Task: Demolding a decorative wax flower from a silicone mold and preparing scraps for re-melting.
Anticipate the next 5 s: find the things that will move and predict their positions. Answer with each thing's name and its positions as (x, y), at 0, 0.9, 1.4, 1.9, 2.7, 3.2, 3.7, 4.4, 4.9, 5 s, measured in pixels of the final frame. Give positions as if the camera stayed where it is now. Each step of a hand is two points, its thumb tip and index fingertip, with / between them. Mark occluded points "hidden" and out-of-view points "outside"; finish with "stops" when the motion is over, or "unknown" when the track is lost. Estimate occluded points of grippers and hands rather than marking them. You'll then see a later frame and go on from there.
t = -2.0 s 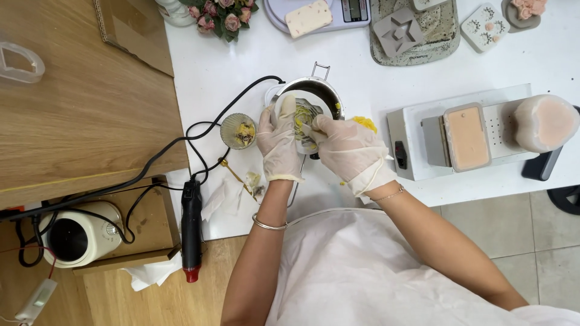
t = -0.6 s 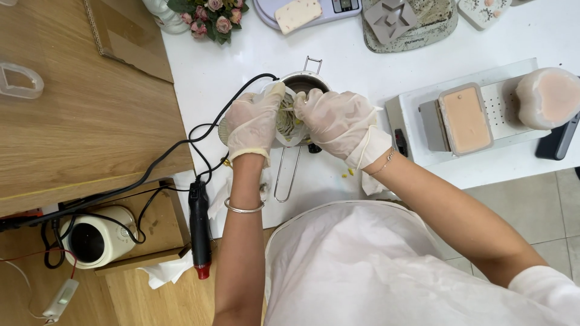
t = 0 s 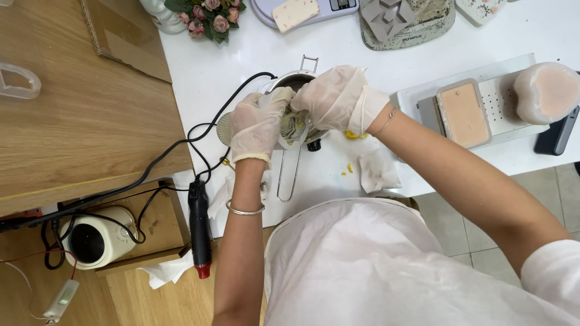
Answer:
white silicone flower mold: (290, 121) (286, 111) (285, 113) (285, 112) (286, 116) (279, 110) (277, 102) (278, 109) (279, 103) (280, 102)
left hand: (289, 90)/(272, 106) (280, 82)/(265, 91) (281, 83)/(264, 91) (279, 82)/(262, 90) (282, 82)/(263, 89) (270, 83)/(261, 90) (263, 83)/(260, 87) (260, 83)/(264, 92) (261, 84)/(263, 88) (262, 83)/(264, 87)
right hand: (312, 111)/(305, 108) (309, 109)/(302, 101) (306, 104)/(307, 105) (309, 110)/(302, 107) (303, 104)/(299, 106) (307, 112)/(303, 113) (305, 111)/(302, 111) (300, 115)/(296, 112) (300, 115)/(293, 109) (298, 115)/(293, 107)

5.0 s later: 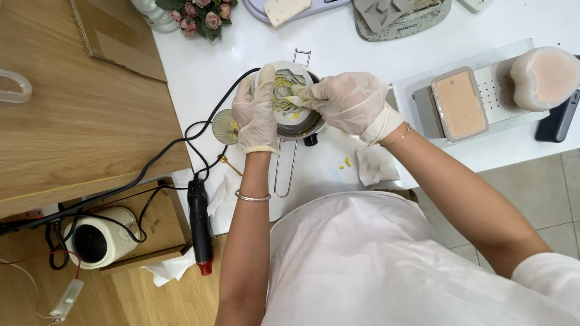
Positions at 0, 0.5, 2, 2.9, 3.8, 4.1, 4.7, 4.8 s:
white silicone flower mold: (287, 92) (289, 93) (286, 97) (291, 96) (291, 105) (288, 100) stops
thin white scraping tool: (295, 99) (297, 102) (294, 112) (294, 106) (295, 97) stops
left hand: (269, 73)/(271, 77) (274, 74)/(274, 79) (268, 73)/(274, 97) (269, 79)/(275, 88) (281, 74)/(274, 104) (276, 71)/(272, 94) (267, 75)/(272, 99) (266, 76)/(273, 98)
right hand: (305, 105)/(301, 97) (311, 104)/(305, 100) (299, 115)/(290, 104) (301, 113)/(302, 114) (310, 102)/(311, 100) (312, 112)/(304, 99) (306, 108)/(305, 102) (305, 110)/(305, 102)

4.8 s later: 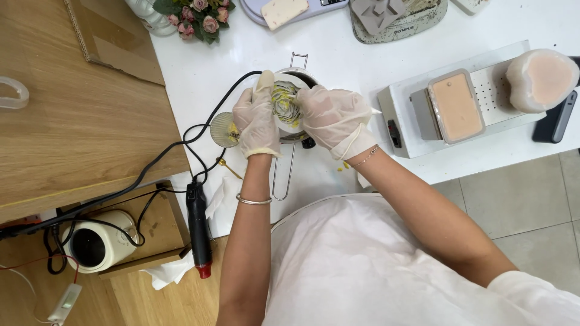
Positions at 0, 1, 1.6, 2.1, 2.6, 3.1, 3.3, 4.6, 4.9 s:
thin white scraping tool: (295, 100) (295, 98) (296, 98) (291, 107) (297, 104) (300, 96) (299, 88) (297, 88) (294, 90)
left hand: (265, 75)/(272, 97) (275, 77)/(270, 89) (272, 77)/(271, 92) (278, 80)/(271, 87) (272, 82)/(265, 85) (262, 76)/(268, 90) (262, 74)/(271, 92) (271, 70)/(270, 101) (267, 71)/(272, 100)
right hand: (305, 110)/(304, 103) (309, 105)/(311, 101) (306, 105)/(312, 103) (307, 110)/(311, 109) (301, 107)/(308, 112) (302, 103)/(311, 104) stops

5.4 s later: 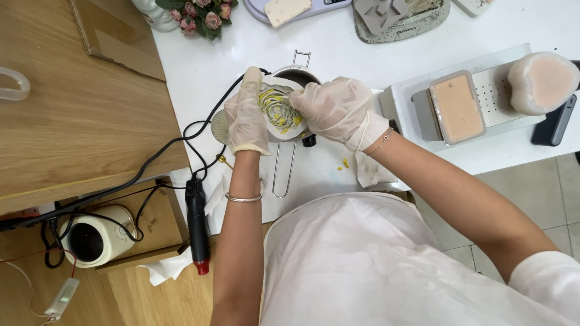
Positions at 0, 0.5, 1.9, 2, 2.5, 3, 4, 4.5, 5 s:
white silicone flower mold: (278, 108) (283, 106) (296, 118) (297, 119) (293, 106) (296, 108) (292, 96) (288, 93) (287, 93)
thin white scraping tool: (288, 98) (290, 94) (302, 96) (304, 98) (295, 93) (292, 90) (297, 74) (294, 76) (292, 77)
left hand: (253, 72)/(268, 90) (258, 72)/(274, 90) (288, 82)/(291, 97) (290, 81)/(291, 100) (279, 66)/(279, 98) (285, 65)/(281, 99) (273, 58)/(275, 95) (267, 55)/(273, 93) (262, 55)/(271, 88)
right hand: (306, 105)/(302, 100) (309, 107)/(304, 97) (304, 103)/(314, 96) (304, 103)/(314, 95) (305, 96)/(308, 93) (310, 90)/(306, 86) (307, 84)/(308, 77) stops

